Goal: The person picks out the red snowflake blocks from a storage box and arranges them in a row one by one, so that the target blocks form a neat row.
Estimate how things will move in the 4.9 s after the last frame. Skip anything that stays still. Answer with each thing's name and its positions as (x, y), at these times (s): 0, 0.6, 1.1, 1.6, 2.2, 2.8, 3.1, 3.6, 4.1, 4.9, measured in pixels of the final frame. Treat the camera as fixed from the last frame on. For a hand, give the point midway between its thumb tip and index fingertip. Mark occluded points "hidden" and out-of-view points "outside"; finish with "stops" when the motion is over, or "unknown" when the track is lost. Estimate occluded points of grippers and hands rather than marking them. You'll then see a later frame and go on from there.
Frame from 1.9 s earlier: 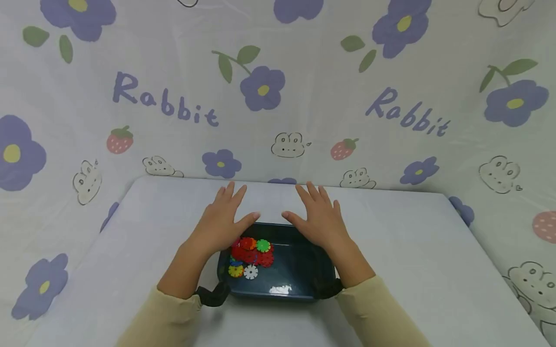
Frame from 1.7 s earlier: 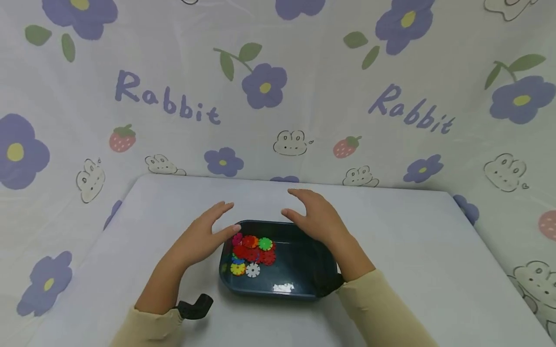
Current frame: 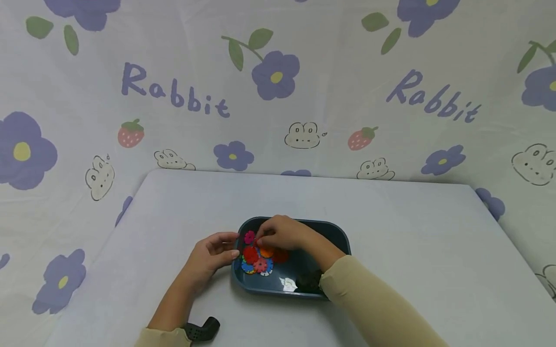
red snowflake block: (260, 245) (268, 228) (331, 198) (345, 219) stops
red snowflake block: (261, 265) (261, 265) (261, 265) (261, 265) (261, 265) (261, 265) (261, 265) (259, 266) (261, 268) (282, 218)
right hand: (264, 236) (274, 221) (330, 192) (343, 208) (346, 198) (294, 202) (274, 218) (265, 252) (266, 257) (281, 214)

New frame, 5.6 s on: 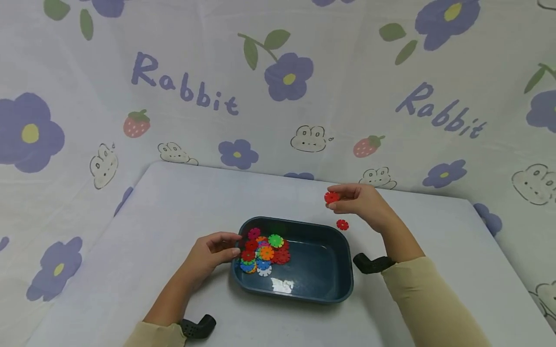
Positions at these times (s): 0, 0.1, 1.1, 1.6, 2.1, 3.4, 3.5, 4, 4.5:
red snowflake block: (332, 198) (342, 197) (356, 224) (355, 225) stops
right hand: (329, 196) (338, 195) (351, 218) (350, 219) (349, 219) (347, 202) (340, 195) (284, 203) (263, 237)

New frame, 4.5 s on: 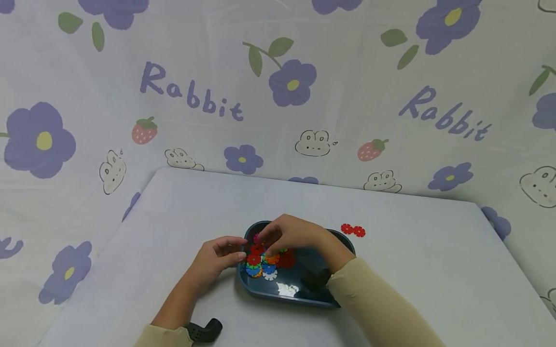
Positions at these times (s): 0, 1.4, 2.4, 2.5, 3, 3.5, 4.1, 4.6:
red snowflake block: (257, 251) (266, 234) (359, 210) (368, 213) (379, 225) stops
right hand: (268, 241) (269, 231) (352, 205) (359, 207) (371, 218) stops

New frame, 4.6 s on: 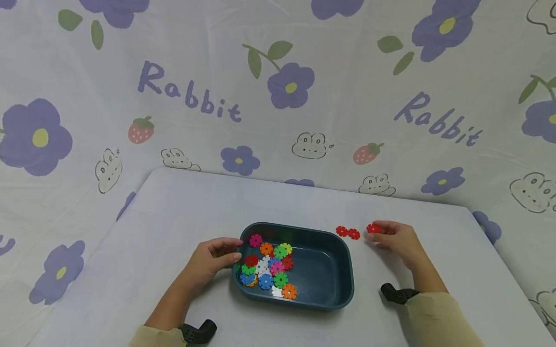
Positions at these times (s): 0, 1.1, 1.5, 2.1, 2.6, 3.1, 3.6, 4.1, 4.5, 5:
right hand: (367, 223) (362, 228) (361, 228) (356, 217) (311, 203) (269, 222) (261, 244) (260, 254) (261, 253) (261, 250)

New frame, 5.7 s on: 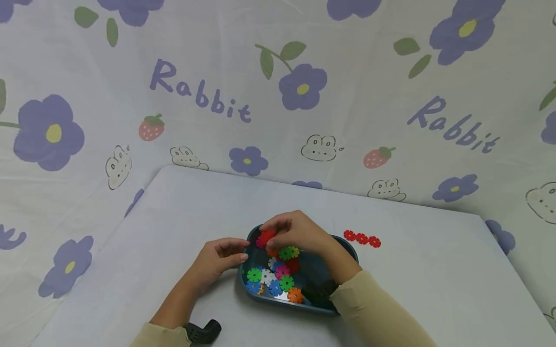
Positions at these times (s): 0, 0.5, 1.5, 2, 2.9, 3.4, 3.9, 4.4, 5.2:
red snowflake block: (268, 237) (291, 210) (395, 227) (389, 240) stops
right hand: (270, 231) (294, 208) (388, 220) (383, 233) (383, 234) (383, 235) (366, 212) (306, 232) (293, 260)

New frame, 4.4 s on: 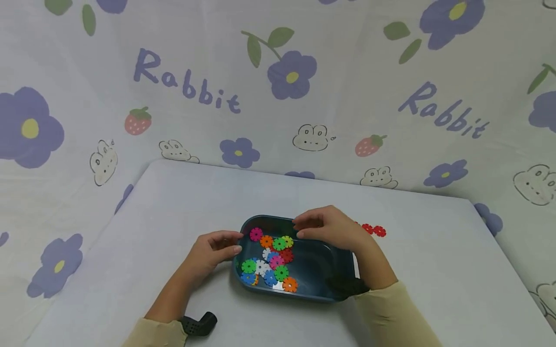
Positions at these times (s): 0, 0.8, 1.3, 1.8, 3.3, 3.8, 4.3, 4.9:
red snowflake block: (286, 255) (285, 257) (282, 256) (275, 253) (333, 188) (340, 210) (334, 219) (330, 221)
right hand: (298, 224) (287, 251) (286, 251) (276, 247) (331, 188) (338, 206) (331, 214) (330, 217)

